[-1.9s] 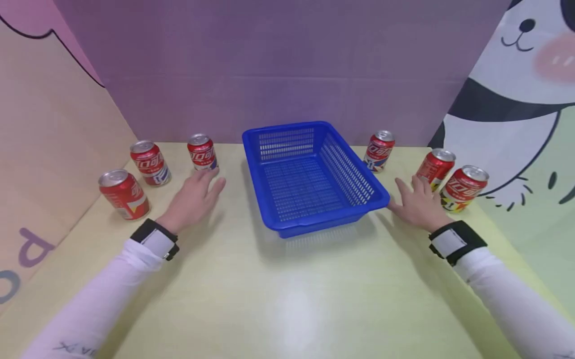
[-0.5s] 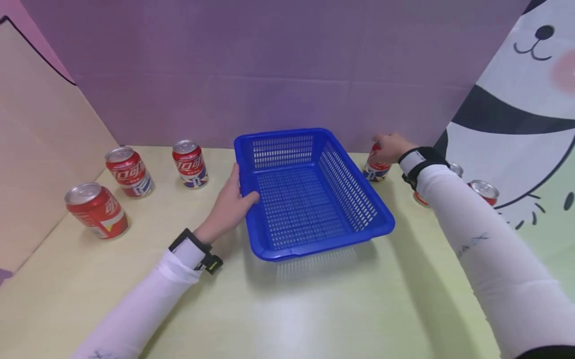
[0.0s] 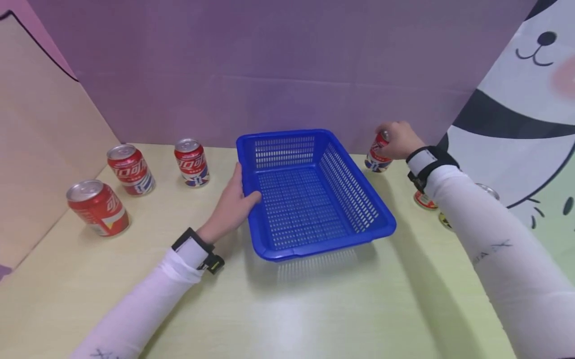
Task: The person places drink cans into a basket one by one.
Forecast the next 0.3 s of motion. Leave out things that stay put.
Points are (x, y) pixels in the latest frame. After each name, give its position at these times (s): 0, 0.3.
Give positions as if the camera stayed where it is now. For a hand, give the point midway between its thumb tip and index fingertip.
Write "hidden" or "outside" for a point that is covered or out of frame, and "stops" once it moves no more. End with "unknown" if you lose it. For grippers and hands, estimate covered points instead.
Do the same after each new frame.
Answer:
red cola can with blue and white base: (380, 153) (369, 119)
right hand: (378, 141) (368, 109)

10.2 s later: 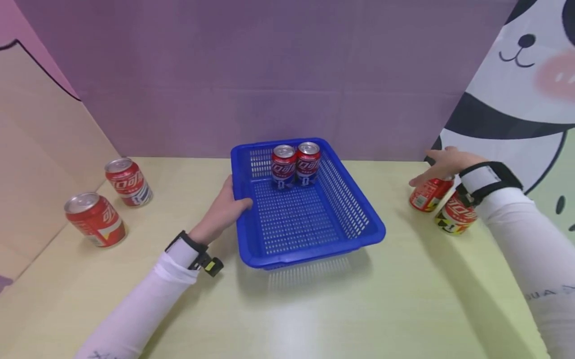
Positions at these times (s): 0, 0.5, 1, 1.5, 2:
red cola can with yellow graphic: (430, 190) (428, 190) (425, 189) (416, 181) (395, 143)

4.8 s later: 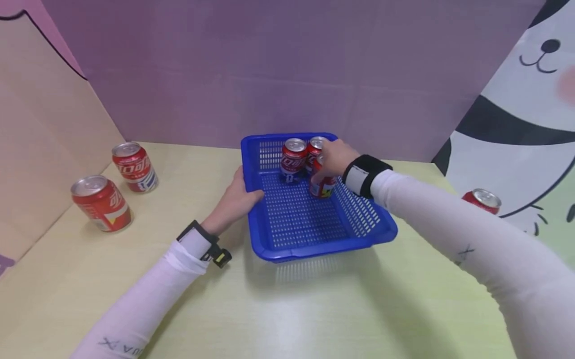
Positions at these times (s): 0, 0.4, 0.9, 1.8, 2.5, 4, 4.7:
red cola can with white and orange graphic: (102, 203) (102, 203) (102, 203) (102, 203) (102, 203) (117, 201) (186, 154)
left hand: (257, 176) (258, 176) (258, 176) (254, 174) (133, 168) (131, 196) (198, 152)
right hand: (321, 166) (355, 154) (361, 177) stops

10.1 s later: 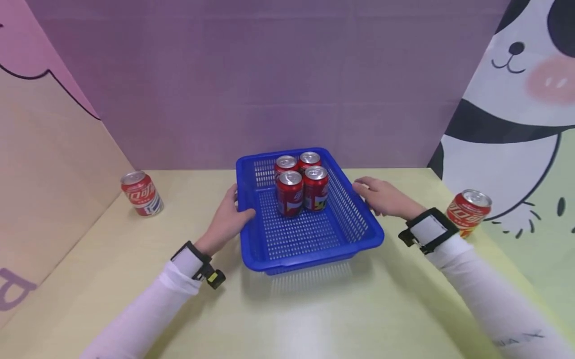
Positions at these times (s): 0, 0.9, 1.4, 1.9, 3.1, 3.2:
red cola can with yellow graphic: (465, 213) (465, 213) (462, 215) (462, 214) (429, 185) (423, 180)
right hand: (357, 184) (448, 194) (450, 204) (452, 211) (420, 184) (415, 180)

